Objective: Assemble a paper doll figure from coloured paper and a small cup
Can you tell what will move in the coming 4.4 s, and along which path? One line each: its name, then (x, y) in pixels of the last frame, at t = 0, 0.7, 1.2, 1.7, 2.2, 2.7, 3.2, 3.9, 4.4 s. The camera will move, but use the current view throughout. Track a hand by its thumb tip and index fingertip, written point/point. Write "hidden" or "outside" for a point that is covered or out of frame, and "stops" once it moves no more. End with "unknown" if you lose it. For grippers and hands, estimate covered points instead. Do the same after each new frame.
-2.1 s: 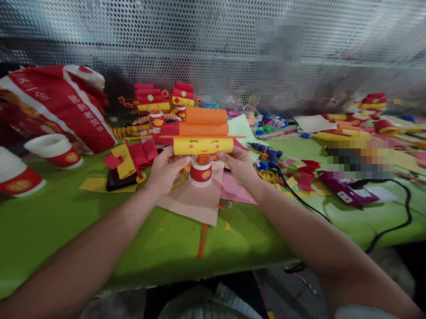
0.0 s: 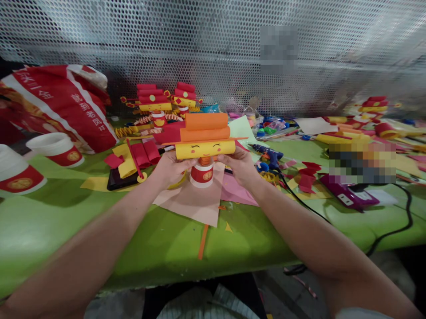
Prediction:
yellow and orange rolled-paper doll head: (205, 137) (205, 136) (206, 137) (206, 137) (206, 138) (206, 136) (193, 128) (204, 132) (206, 134)
blue hot glue gun: (269, 155) (269, 155) (269, 155) (269, 155) (269, 155) (269, 155) (270, 154) (293, 117) (317, 108)
left hand: (203, 161)/(201, 155) (200, 164)/(201, 153) (200, 164)/(200, 155) (199, 164)/(200, 156) (203, 164)/(202, 155) (202, 160)/(202, 153) (192, 150)/(196, 152) (199, 155)/(201, 154) (201, 155)/(201, 153)
right hand: (218, 158)/(218, 151) (219, 159)/(220, 148) (219, 160)/(220, 150) (219, 160)/(220, 149) (267, 132)/(259, 138) unknown

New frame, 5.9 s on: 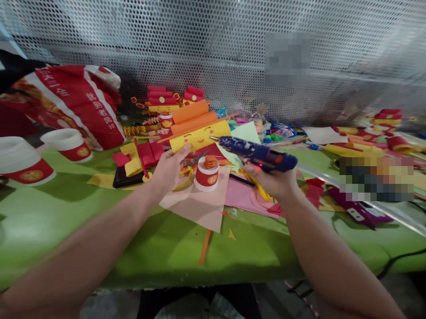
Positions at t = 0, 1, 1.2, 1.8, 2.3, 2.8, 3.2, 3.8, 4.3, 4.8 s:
yellow and orange rolled-paper doll head: (196, 127) (194, 125) (194, 124) (194, 123) (194, 123) (193, 122) (191, 121) (210, 131) (211, 135) (213, 135)
blue hot glue gun: (260, 155) (236, 164) (237, 163) (240, 162) (238, 163) (238, 163) (246, 159) (286, 140) (272, 162) hidden
left hand: (192, 145)/(194, 149) (186, 141)/(195, 143) (186, 142)/(195, 145) (186, 141)/(195, 142) (187, 139)/(196, 143) (186, 139)/(196, 141) (185, 139)/(193, 138) (201, 149)/(203, 151) (205, 153)/(206, 151) (205, 155)/(208, 154)
right hand: (241, 165)/(249, 161) (227, 172)/(235, 168) (227, 172)/(235, 166) (228, 168)/(238, 166) (226, 170)/(236, 166) (227, 171)/(236, 165) (232, 164)/(244, 162) (277, 143)/(277, 148) (270, 154)/(273, 161) (242, 158)/(241, 151)

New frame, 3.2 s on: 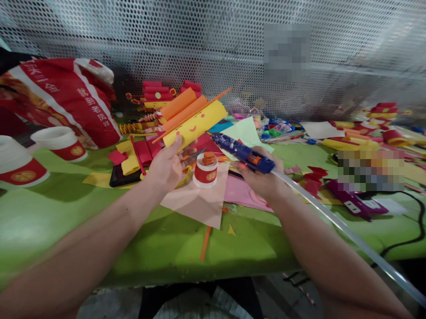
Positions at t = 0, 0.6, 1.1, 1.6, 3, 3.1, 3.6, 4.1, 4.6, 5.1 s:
yellow and orange rolled-paper doll head: (188, 117) (208, 126) (209, 131) (211, 131) (214, 139) stops
blue hot glue gun: (246, 154) (284, 135) (270, 158) hidden (270, 158) stops
left hand: (183, 136)/(191, 135) (200, 146)/(201, 148) (203, 149)/(204, 148) (204, 151)/(206, 151) (207, 161)/(210, 159) (206, 163)/(210, 160) (203, 167)/(212, 156) (199, 169)/(211, 157) (198, 170)/(211, 158) (196, 170)/(208, 159)
right hand: (231, 160)/(243, 158) (276, 138)/(275, 143) (268, 149)/(271, 157) (241, 155)/(240, 147) (228, 158)/(221, 155) stops

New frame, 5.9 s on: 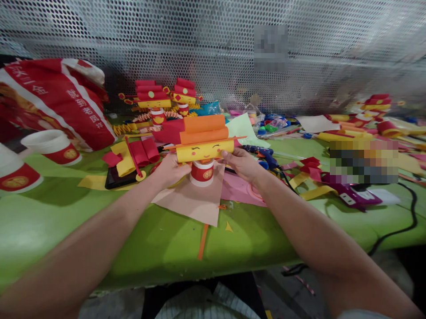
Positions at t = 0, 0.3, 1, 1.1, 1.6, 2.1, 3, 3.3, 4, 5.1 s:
left hand: (190, 168)/(203, 157) (190, 168)/(204, 157) (190, 169)/(204, 157) (189, 169)/(204, 157) (189, 169)/(204, 158) (189, 169)/(204, 157) (191, 169)/(206, 157) (195, 167)/(207, 153) (189, 160)/(193, 150) (194, 182)/(192, 159)
right hand: (221, 153)/(214, 151) (221, 153)/(214, 151) (221, 153)/(214, 151) (221, 154)/(214, 151) (221, 153)/(214, 151) (221, 153)/(214, 151) (222, 154)/(216, 151) (223, 155)/(218, 150) (228, 150)/(224, 146) (243, 150)/(227, 148)

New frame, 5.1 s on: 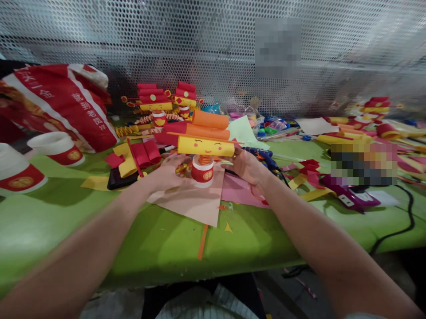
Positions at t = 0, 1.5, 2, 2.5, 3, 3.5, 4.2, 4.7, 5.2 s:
yellow and orange rolled-paper doll head: (208, 135) hidden (190, 121) (200, 118) (190, 119) (209, 136) (213, 138) stops
small red and white cup with orange paper spring: (202, 173) hidden (195, 160) (196, 162) (195, 163) (203, 170) stops
right hand: (242, 152)/(227, 149) (225, 162)/(221, 152) (225, 160)/(222, 152) (225, 161)/(223, 154) (223, 162)/(221, 155) (203, 186)/(203, 162) (212, 178)/(208, 162) (227, 174)/(224, 164) (233, 168)/(236, 165)

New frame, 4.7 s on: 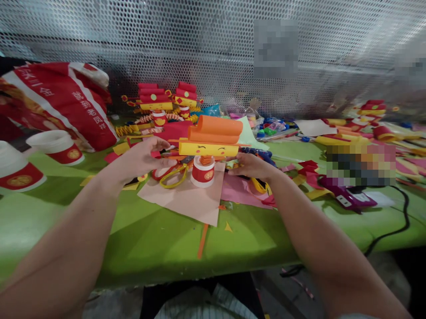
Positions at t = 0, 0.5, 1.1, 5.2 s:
blue hot glue gun: (264, 156) (264, 156) (261, 153) (239, 169)
left hand: (177, 161)/(171, 149) (186, 158)/(176, 153) (194, 162)/(194, 150) unknown
right hand: (227, 174)/(224, 164) (233, 169)/(236, 165) (257, 155)/(265, 159) (241, 180)/(248, 178)

